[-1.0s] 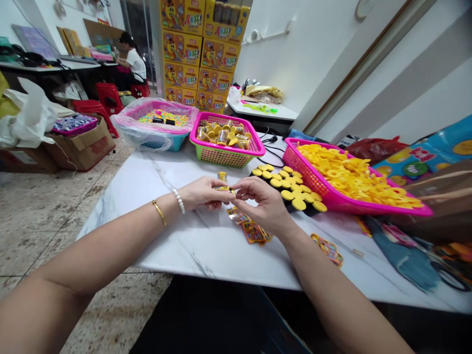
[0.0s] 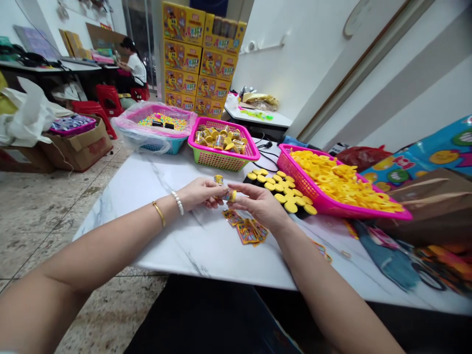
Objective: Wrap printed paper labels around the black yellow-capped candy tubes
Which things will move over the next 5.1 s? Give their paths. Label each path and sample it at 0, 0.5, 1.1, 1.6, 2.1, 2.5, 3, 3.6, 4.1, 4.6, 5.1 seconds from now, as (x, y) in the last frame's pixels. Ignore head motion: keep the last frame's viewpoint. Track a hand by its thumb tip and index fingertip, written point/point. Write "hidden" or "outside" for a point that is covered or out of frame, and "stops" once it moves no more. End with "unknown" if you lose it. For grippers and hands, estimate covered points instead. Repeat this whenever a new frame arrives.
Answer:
black yellow-capped candy tube: (229, 196) (226, 199) (221, 198) (220, 195) (221, 166) (221, 143) (219, 141) hidden hidden hidden hidden
black yellow-capped candy tube: hidden hidden hidden hidden hidden hidden hidden hidden (257, 189) (240, 194) (240, 193)
printed orange label: (226, 195) (223, 198) (219, 196) (219, 194) (218, 174) (217, 159) (216, 141) hidden hidden hidden hidden
printed orange label: (232, 217) (232, 217) (232, 217) (232, 217) (232, 217) (232, 217) (232, 217) (232, 217) (234, 219) (231, 217) (222, 186)
left hand: (232, 190)/(227, 199) (233, 183)/(229, 200) (227, 184)/(225, 197) (221, 173)/(218, 195) (210, 171)/(206, 189) (201, 166)/(198, 181) (203, 174)/(198, 182) (217, 196)/(212, 195) (233, 212)/(231, 207) (233, 212)/(227, 211) (221, 184)/(217, 188)
right hand: (233, 199)/(227, 187) (231, 200)/(233, 196) (224, 203)/(225, 196) (221, 192)/(225, 181) (204, 197)/(204, 188) (207, 154)/(207, 150) (219, 131)/(220, 136) (275, 203)/(281, 197) (251, 192)/(254, 180) (243, 192)/(242, 180) (232, 168)/(231, 166)

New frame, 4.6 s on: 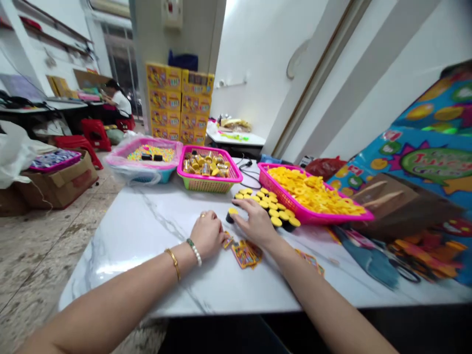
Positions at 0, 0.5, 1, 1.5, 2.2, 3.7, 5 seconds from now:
black yellow-capped candy tube: (232, 215) (231, 216) hidden hidden hidden (224, 202) (212, 209)
printed orange label: (226, 240) (214, 211) (217, 212) (217, 207) (219, 210) (212, 202) (207, 209)
left hand: (228, 235)/(222, 234) (213, 209)/(209, 213) (211, 202)/(206, 200) (220, 203)/(210, 206) (221, 206)/(214, 208) (210, 195)/(206, 199) (217, 206)/(212, 207)
right hand: (234, 213)/(231, 202) (220, 194)/(220, 192) (219, 206)/(221, 215) (221, 204)/(224, 209) (219, 205)/(224, 218) (219, 208)/(223, 198) (213, 214)/(216, 208)

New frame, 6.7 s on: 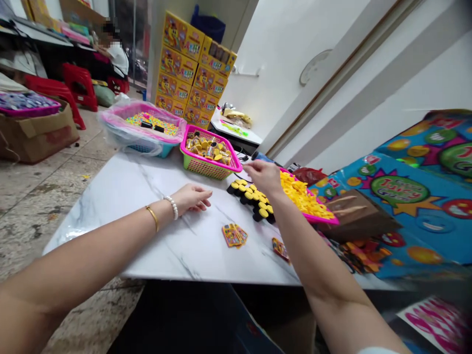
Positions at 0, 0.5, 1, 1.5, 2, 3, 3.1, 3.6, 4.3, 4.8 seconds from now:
black yellow-capped candy tube: hidden hidden hidden hidden hidden hidden hidden hidden (244, 197) (224, 187)
printed orange label: hidden hidden (229, 218) (218, 197) (211, 192) (224, 191) (226, 191) (219, 195) (218, 199) (210, 185)
left hand: (214, 193)/(209, 198) (222, 212)/(219, 214) (223, 206)/(218, 211) (222, 201)/(215, 203) (212, 197)/(208, 204) (227, 183)/(217, 189) (230, 185)/(219, 191) (223, 193)/(217, 196) (215, 196)/(218, 197) (207, 185)/(211, 184)
right hand: (244, 165)/(242, 165) (234, 223)/(231, 220) (233, 211)/(230, 212) (221, 194)/(221, 187) (219, 205)/(228, 212) (230, 186)/(226, 202) (230, 187)/(227, 203) (226, 188)/(225, 202) (250, 199)/(247, 187) (232, 186)/(228, 185)

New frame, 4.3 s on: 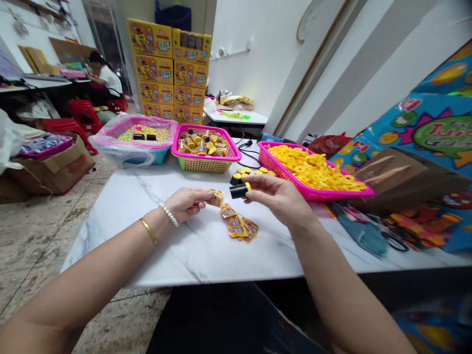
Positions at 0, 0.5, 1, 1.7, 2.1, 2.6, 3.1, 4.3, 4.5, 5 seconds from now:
black yellow-capped candy tube: (240, 190) (217, 183) (216, 188) (213, 193) (209, 194) (207, 193) (217, 197) (212, 207) (211, 206) (212, 197)
printed orange label: (215, 198) (205, 184) (206, 188) (210, 194) (206, 193) (204, 191) (214, 197) (209, 206) (209, 205) (208, 198)
left hand: (212, 195)/(215, 195) (202, 185)/(205, 183) (203, 184)/(204, 186) (215, 194)/(211, 192) (216, 204)/(216, 191) (219, 195)/(213, 195) (214, 189)/(213, 197) (218, 185)/(210, 206) (219, 187)/(212, 207) (216, 189)/(213, 198)
right hand: (244, 191)/(242, 179) (224, 181)/(222, 181) (218, 190)/(221, 186) (218, 198)/(215, 188) (213, 197)/(216, 192) (212, 194)/(215, 197) (221, 195)/(220, 190) (214, 211)/(212, 201) (216, 211)/(218, 206) (212, 202)/(216, 193)

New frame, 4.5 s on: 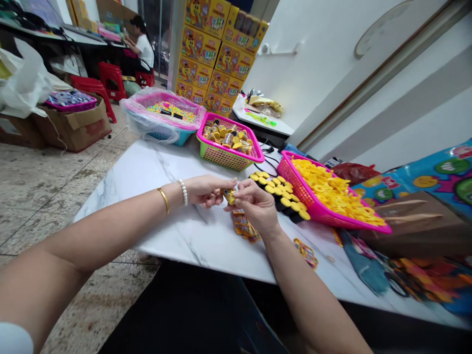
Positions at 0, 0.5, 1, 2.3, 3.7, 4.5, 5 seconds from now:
black yellow-capped candy tube: (229, 196) (230, 189) (234, 183) (228, 190) (234, 182) hidden hidden
printed orange label: (227, 195) (226, 189) (231, 183) (225, 188) (232, 179) hidden hidden
left hand: (243, 180)/(229, 198) (236, 182)/(231, 190) (244, 186)/(233, 181) (222, 170)/(219, 183) (238, 177)/(229, 186) (233, 184)/(226, 188) (228, 189)/(226, 190)
right hand: (235, 202)/(237, 197) (230, 193)/(235, 186) (235, 187)/(236, 184) (228, 193)/(232, 190) (239, 183)/(240, 183) (254, 171)/(252, 174) (255, 182)/(255, 177)

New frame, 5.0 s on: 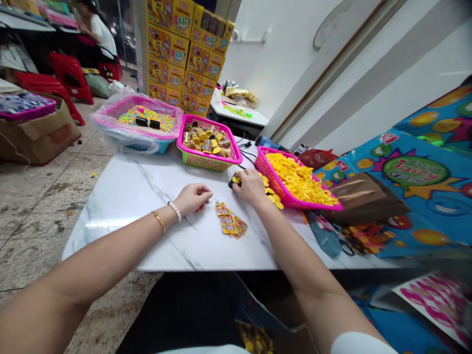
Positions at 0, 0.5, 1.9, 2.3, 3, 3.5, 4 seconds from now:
black yellow-capped candy tube: (234, 182) (232, 189) (232, 189) (232, 189) (230, 190) (221, 181) (219, 186)
printed orange label: (222, 209) (221, 208) (214, 190) (216, 188) (208, 187) stops
left hand: (212, 194)/(210, 196) (212, 198)/(211, 201) (203, 175)/(201, 185) (212, 179)/(210, 192) (206, 184)/(206, 186) (201, 184)/(204, 181) (204, 183)/(206, 182)
right hand: (235, 182)/(235, 177) (225, 203)/(231, 208) (217, 185)/(219, 196) (219, 183)/(217, 194) (226, 191)/(226, 183) (226, 182)/(223, 180) (220, 184)/(223, 184)

